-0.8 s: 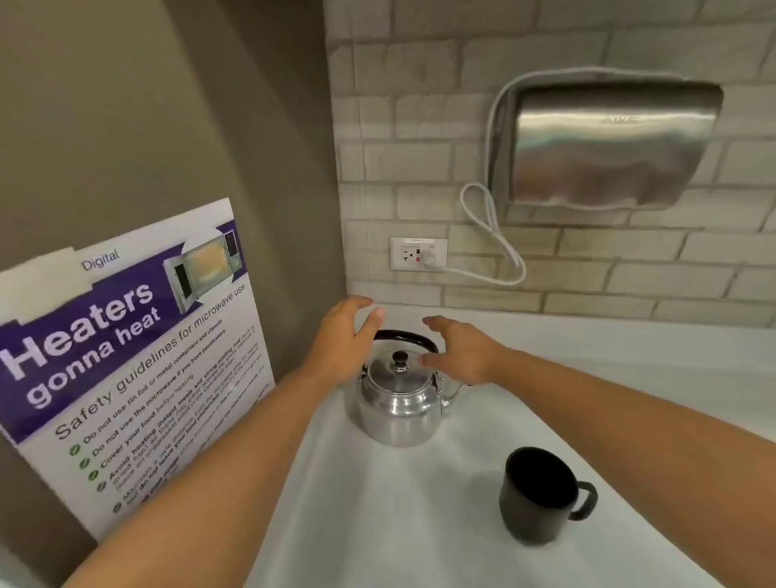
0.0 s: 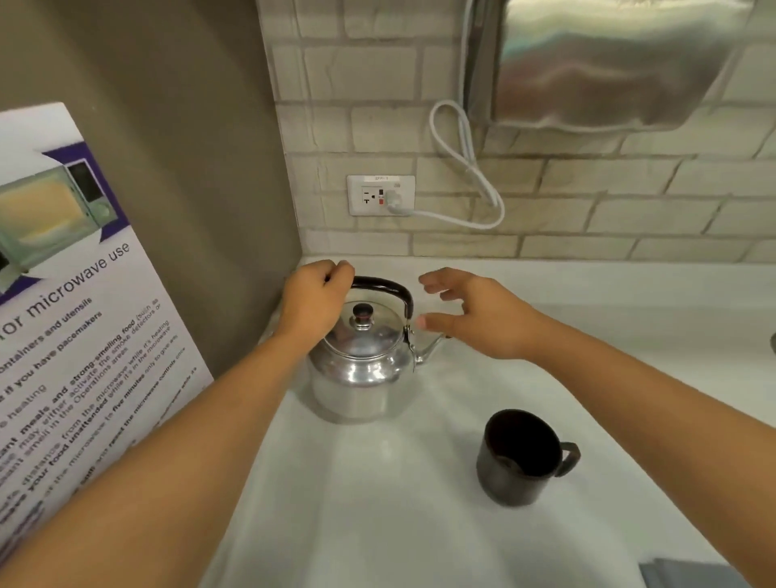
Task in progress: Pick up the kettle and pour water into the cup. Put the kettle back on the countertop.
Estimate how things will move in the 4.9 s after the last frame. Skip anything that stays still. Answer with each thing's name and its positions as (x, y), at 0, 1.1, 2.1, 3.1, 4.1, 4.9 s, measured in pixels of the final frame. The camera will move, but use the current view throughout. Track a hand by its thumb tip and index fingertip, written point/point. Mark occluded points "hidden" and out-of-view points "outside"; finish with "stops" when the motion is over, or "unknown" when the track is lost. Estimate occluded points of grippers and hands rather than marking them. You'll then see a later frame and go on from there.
silver kettle with black handle: (360, 361) (412, 481) (421, 449) (418, 455) (366, 410) (352, 363)
left hand: (343, 265)/(329, 295) (424, 313)/(398, 354) (487, 286)/(456, 313) (474, 291)/(436, 321) (340, 273)/(324, 306) (331, 278)/(322, 299)
right hand: (414, 318)/(417, 277) (575, 449)/(573, 471) (577, 450)/(574, 473) (579, 452)/(573, 475) (465, 330)/(461, 309) (376, 307)/(368, 292)

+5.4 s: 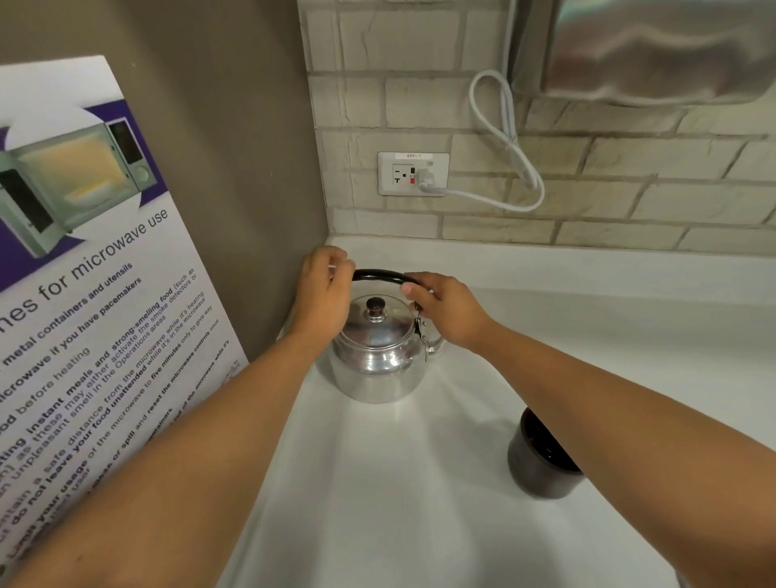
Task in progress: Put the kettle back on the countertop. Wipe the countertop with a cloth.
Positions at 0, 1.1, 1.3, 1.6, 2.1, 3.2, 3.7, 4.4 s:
gray folded cloth: outside outside outside outside (659, 475) (435, 431) (393, 500) outside
left hand: (347, 265)/(350, 262) (384, 296)/(364, 267) (442, 360)/(418, 316) (507, 543)/(469, 468) (507, 575)/(462, 500) (380, 574)/(373, 517) (366, 578)/(365, 519) outside/(438, 520)
right hand: (403, 284)/(397, 279) (449, 290)/(438, 274) (547, 354)/(529, 328) outside/(726, 557) (639, 490)/(638, 442) (406, 445)/(419, 402) (361, 550)/(356, 485) outside/(735, 574)

